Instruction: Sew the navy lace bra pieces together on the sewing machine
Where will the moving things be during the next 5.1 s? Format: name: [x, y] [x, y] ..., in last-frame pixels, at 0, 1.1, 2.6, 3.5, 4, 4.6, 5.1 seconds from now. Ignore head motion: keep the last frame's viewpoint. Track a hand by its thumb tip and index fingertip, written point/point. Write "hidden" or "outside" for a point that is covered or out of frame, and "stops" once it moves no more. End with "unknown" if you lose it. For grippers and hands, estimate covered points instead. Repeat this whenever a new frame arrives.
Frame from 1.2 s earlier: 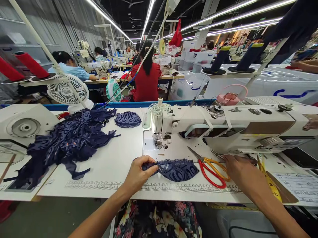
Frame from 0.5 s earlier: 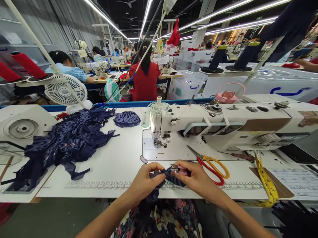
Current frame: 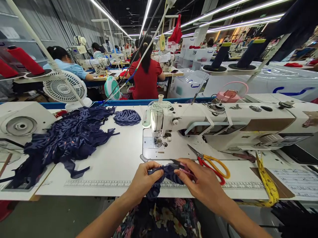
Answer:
navy lace bra cup pair: [165, 176] [173, 170] [156, 163] [152, 182] [155, 186] [157, 190] [147, 185]
pink thread snips: [184, 169] [184, 177] [223, 157] [226, 160] stops
left hand: [165, 170]/[164, 173] [165, 170]/[164, 172] [143, 158]/[147, 153] [145, 169]/[146, 169] [145, 168]/[147, 169] [151, 172]/[151, 175] [148, 186]/[155, 183]
right hand: [177, 170]/[176, 162] [177, 176]/[192, 186] [221, 156]/[227, 159] [154, 165]/[155, 171] [155, 170]/[151, 170] [156, 169]/[158, 174] [161, 177]/[157, 180]

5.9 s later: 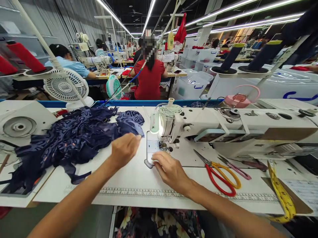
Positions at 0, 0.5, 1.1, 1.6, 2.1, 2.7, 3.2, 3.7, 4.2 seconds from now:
navy lace bra cup pair: [129, 129] [144, 141] [143, 136] [143, 135] [142, 134] stops
left hand: [138, 139]/[139, 139] [155, 155]/[157, 157] [156, 149]/[159, 148] [153, 149]/[157, 152] [153, 151]/[159, 151] [153, 151]/[159, 147] [156, 148]/[160, 148] [152, 151]/[159, 147] [149, 150]/[160, 146]
right hand: [157, 159]/[151, 159] [168, 156]/[159, 152] [170, 154]/[166, 152] [170, 153]/[166, 152] [170, 151]/[167, 152] [171, 153]/[169, 155] [177, 151]/[173, 152] [178, 149]/[175, 152] [180, 148]/[176, 152]

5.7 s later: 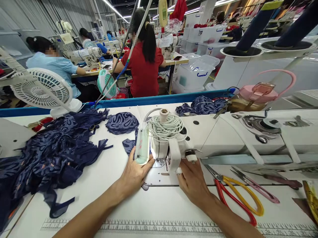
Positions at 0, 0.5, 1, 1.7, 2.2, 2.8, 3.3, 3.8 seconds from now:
navy lace bra cup pair: [131, 145] [133, 146] [146, 175] [169, 228] [168, 232] [158, 231] [157, 235] outside
left hand: [142, 168]/[155, 162] [149, 162]/[153, 164] [147, 203]/[152, 203] [161, 237]/outside outside outside outside outside
right hand: [181, 166]/[174, 170] [177, 166]/[174, 171] [152, 219]/[148, 190] outside/[166, 232] outside outside outside outside

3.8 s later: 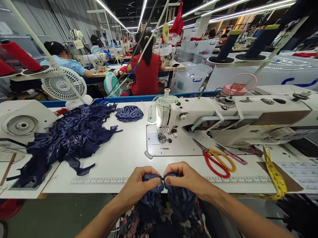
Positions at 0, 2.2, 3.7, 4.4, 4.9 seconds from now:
navy lace bra cup pair: [165, 190] [125, 118] stops
navy mesh bra band: hidden [38, 103] [169, 152] [161, 157] [160, 156]
left hand: [164, 178]/[161, 181] [30, 95]/[30, 94] [121, 150]/[129, 145] [166, 176]/[164, 158] [165, 176]/[164, 159]
right hand: [165, 180]/[165, 182] [159, 158]/[157, 156] [207, 157]/[204, 161] [169, 159]/[160, 159] [165, 155]/[158, 152]

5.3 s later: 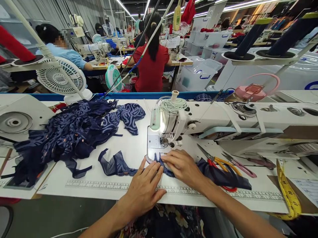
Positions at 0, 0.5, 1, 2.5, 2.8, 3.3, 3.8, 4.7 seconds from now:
navy mesh bra band: [160, 164] [163, 166] [166, 166] [166, 163] [166, 162] [165, 168] [157, 171] [164, 178]
left hand: [166, 190]/[166, 168] [170, 195]/[169, 172] [169, 191]/[169, 169] [164, 185]/[169, 169] [165, 185]/[169, 169] [156, 167]/[158, 170] [156, 179]/[158, 170] [165, 182]/[162, 187]
right hand: [167, 160]/[161, 159] [170, 164]/[165, 165] [174, 170]/[168, 165] [173, 168]/[167, 162] [173, 168]/[167, 163] [187, 178]/[179, 172] [164, 180]/[166, 178] [166, 186]/[166, 185]

